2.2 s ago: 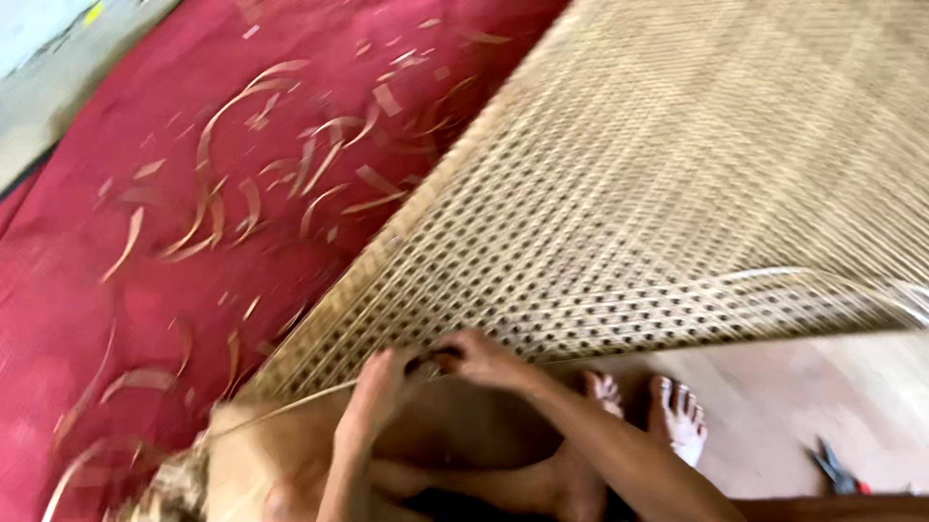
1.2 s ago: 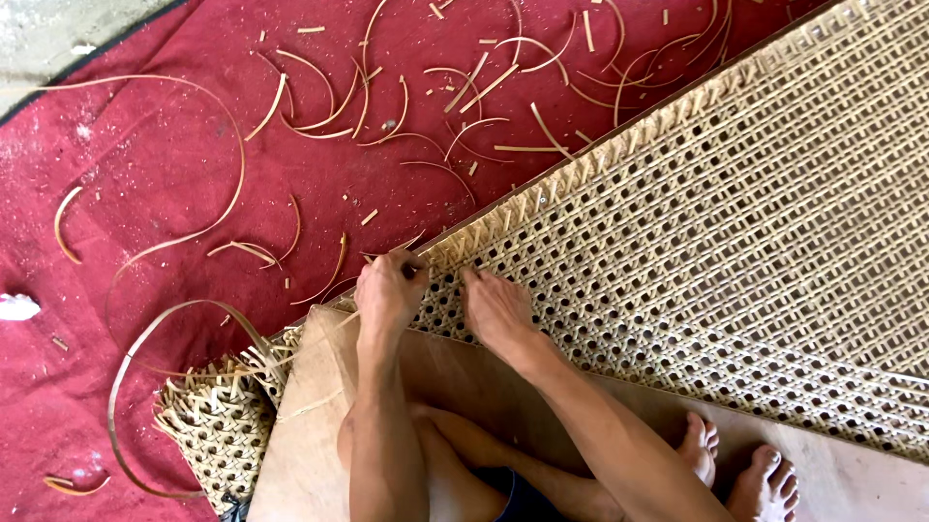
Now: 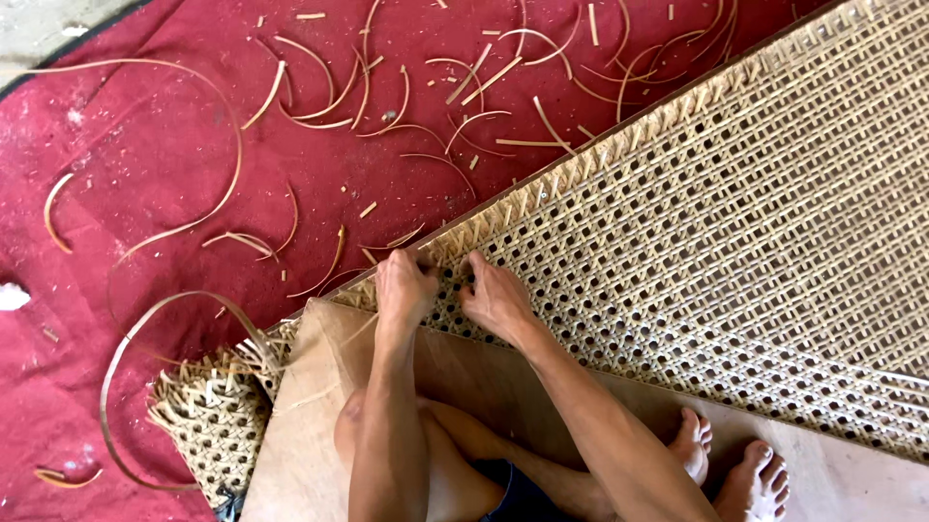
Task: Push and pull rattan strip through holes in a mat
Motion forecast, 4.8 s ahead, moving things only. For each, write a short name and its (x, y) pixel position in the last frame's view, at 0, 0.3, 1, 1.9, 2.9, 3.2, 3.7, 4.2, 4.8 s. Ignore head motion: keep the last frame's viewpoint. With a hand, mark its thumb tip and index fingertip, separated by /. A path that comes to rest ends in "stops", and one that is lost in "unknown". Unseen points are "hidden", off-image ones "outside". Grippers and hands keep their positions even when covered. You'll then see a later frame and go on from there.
long thin rattan strip: (363, 325) (357, 306) (368, 300) (465, 249) (327, 283) (329, 279) (335, 281) (300, 281) (326, 216)
left hand: (433, 275)/(434, 272) (421, 262)/(426, 261) (437, 262)/(436, 261) (429, 259)/(436, 254) (450, 289)/(450, 281) (447, 281)/(447, 276) (461, 261)/(462, 252) (390, 262)/(382, 272) (408, 244)/(403, 230)
right hand: (471, 295)/(467, 281) (469, 294)/(468, 279) (465, 286)/(461, 269) (470, 263)/(472, 258) (464, 268)/(474, 266) (462, 265)/(471, 262) (491, 254)/(496, 258) (518, 258)/(526, 244) (835, 339)/(829, 328)

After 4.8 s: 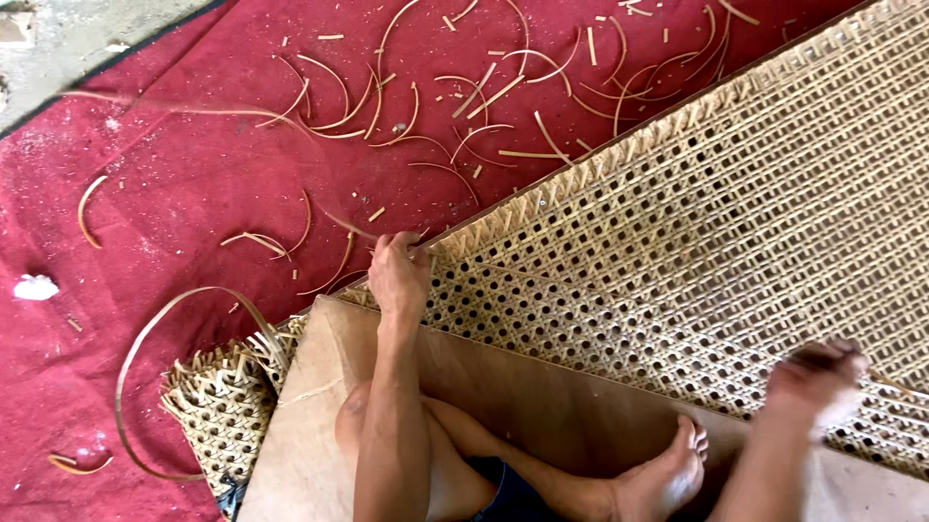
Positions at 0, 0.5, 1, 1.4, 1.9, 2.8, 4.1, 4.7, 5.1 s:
long thin rattan strip: (341, 222) (349, 191) (337, 226) (329, 234) (328, 240) (399, 245) (539, 289) (643, 309) (568, 287)
left hand: (418, 250)/(413, 236) (409, 249)/(409, 235) (420, 251)/(423, 240) (419, 251)/(419, 241) (412, 245)/(410, 234) (377, 239)/(368, 218) (426, 266)/(410, 229) (535, 293)/(550, 272) (378, 243)/(386, 272)
right hand: (835, 350)/(828, 339) (554, 283)/(532, 271) (788, 330)/(784, 338) (507, 285)/(489, 296) (562, 284)/(549, 281) (524, 277)/(516, 280) (673, 325)/(664, 327) (751, 325)/(736, 317) (823, 344)/(820, 343)

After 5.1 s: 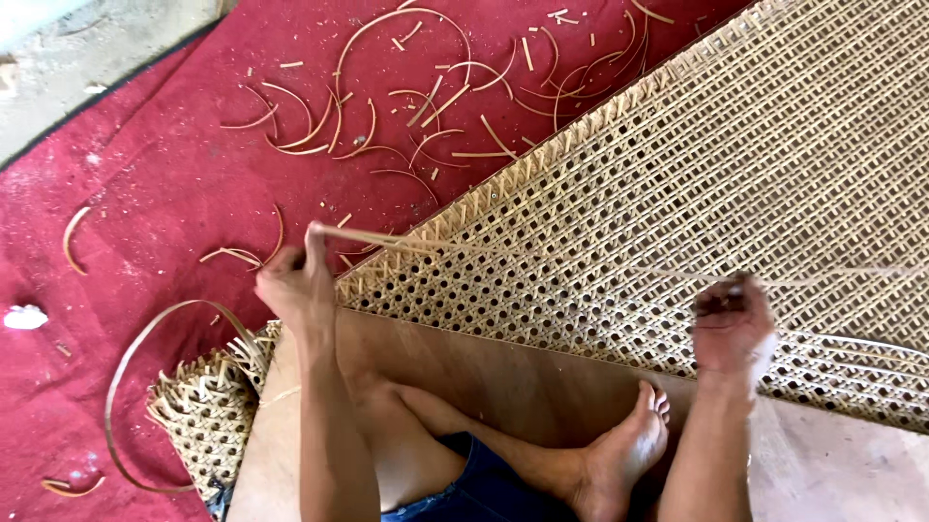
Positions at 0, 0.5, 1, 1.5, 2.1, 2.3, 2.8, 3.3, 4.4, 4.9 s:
long thin rattan strip: (501, 252) (333, 189) (447, 262) (270, 298) (316, 258) (315, 257) (314, 262) (317, 247) (335, 135) (331, 135)
left hand: (327, 226)/(339, 255) (481, 285)/(502, 318) (230, 240)/(244, 239) (478, 292)/(482, 289) (450, 280)/(449, 280) (452, 276)/(450, 276) (431, 283)/(433, 280) (463, 261)/(463, 258) (451, 283)/(451, 280) (465, 274)/(463, 273)
right hand: (731, 282)/(729, 282) (553, 293)/(553, 294) (641, 290)/(636, 295) (483, 307)/(482, 311) (467, 262)/(469, 263) (459, 262)/(464, 264) (453, 267)/(459, 261) (483, 250)/(494, 253) (470, 265)/(477, 263) (471, 264)/(478, 260)

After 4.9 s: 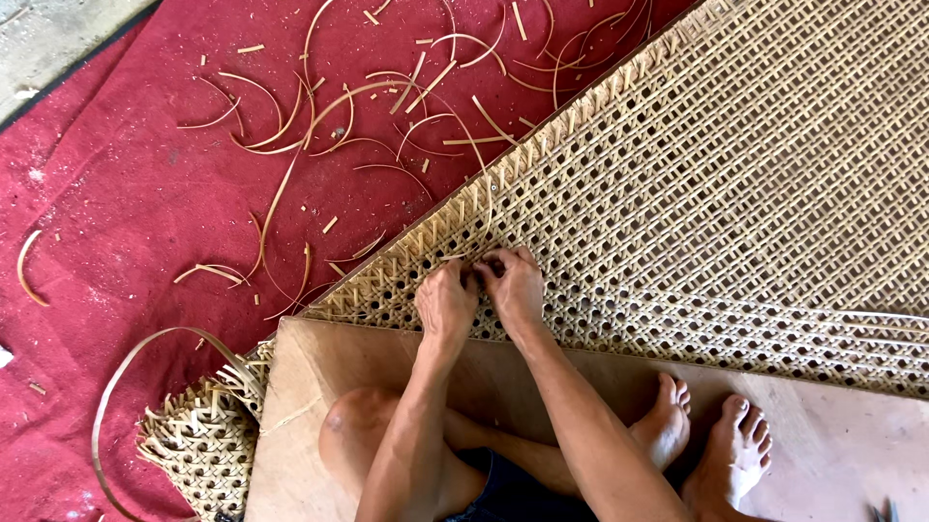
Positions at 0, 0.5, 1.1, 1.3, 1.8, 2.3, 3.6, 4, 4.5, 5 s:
long thin rattan strip: (308, 138) (310, 141) (307, 146) (314, 151) (252, 192) (293, 145) (315, 141) (335, 158) (399, 187) (419, 254)
left hand: (470, 281)/(468, 279) (453, 290)/(454, 287) (445, 282)/(437, 281) (414, 298)/(413, 298) (535, 270)/(539, 252) (486, 291)/(481, 287) (417, 275)/(423, 263) (372, 256)/(370, 248) (477, 271)/(457, 242) (400, 253)/(402, 241)
right hand: (476, 271)/(484, 265) (472, 279)/(483, 267) (516, 251)/(522, 248) (514, 250)/(516, 246) (590, 260)/(588, 258) (509, 266)/(509, 263) (579, 262)/(590, 253) (579, 256)/(564, 247) (816, 273)/(813, 276) (560, 260)/(540, 249)

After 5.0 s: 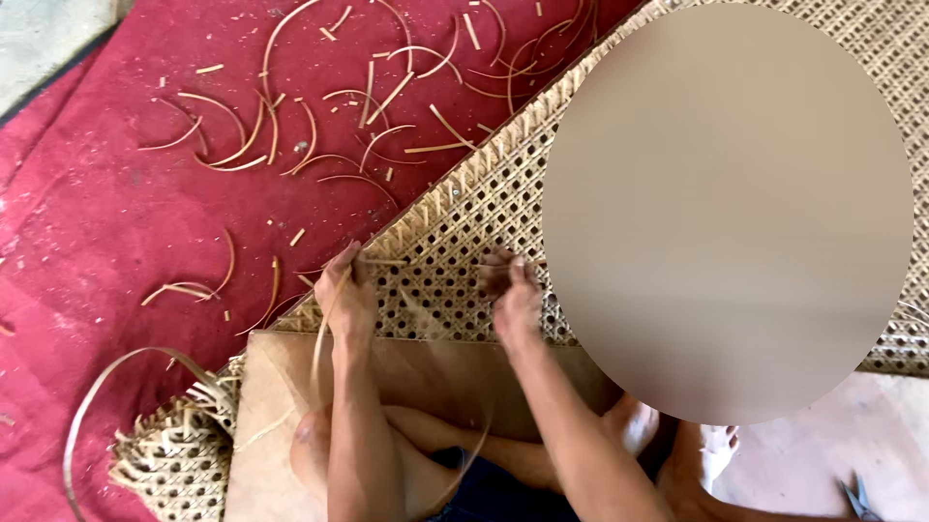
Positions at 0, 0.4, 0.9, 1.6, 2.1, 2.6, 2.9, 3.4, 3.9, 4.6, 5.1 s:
long thin rattan strip: (380, 262) (382, 265) (379, 266) (482, 269) (497, 271) (578, 278) (616, 280) (655, 329) (488, 241) (385, 283) (344, 260)
left hand: (361, 262)/(364, 250) (353, 266)/(357, 249) (347, 262)/(352, 243) (408, 270)/(412, 261) (398, 288)/(404, 255) (403, 273)/(396, 234) (433, 277)/(432, 254) (440, 368)/(444, 338) (230, 279)/(213, 268) (527, 307)/(515, 304) (487, 305)/(487, 297)
right hand: (519, 259)/(499, 251) (766, 284)/(757, 270) (523, 260)/(504, 253) (581, 249)/(562, 255) (578, 266)/(567, 263) (696, 283)/(683, 271) (733, 274)/(707, 264) (843, 313)/(827, 297) (778, 304)/(757, 295) (549, 315)/(546, 304) (499, 275)/(500, 273)

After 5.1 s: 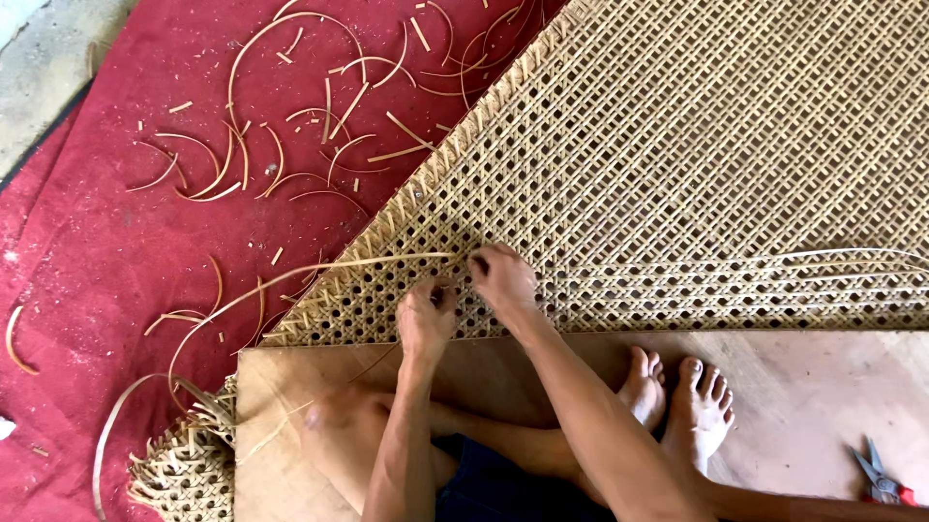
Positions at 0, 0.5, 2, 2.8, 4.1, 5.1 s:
long thin rattan strip: (312, 267) (323, 262) (320, 230) (326, 224) (324, 181) (339, 190)
left hand: (455, 295)/(456, 287) (441, 294)/(441, 288) (466, 278)/(465, 275) (518, 253)/(522, 240) (480, 269)/(485, 264) (426, 253)/(337, 242)
right hand: (469, 265)/(471, 262) (459, 269)/(464, 264) (481, 261)/(484, 259) (550, 243)/(548, 244) (575, 232)/(576, 235) (756, 274)/(733, 268)

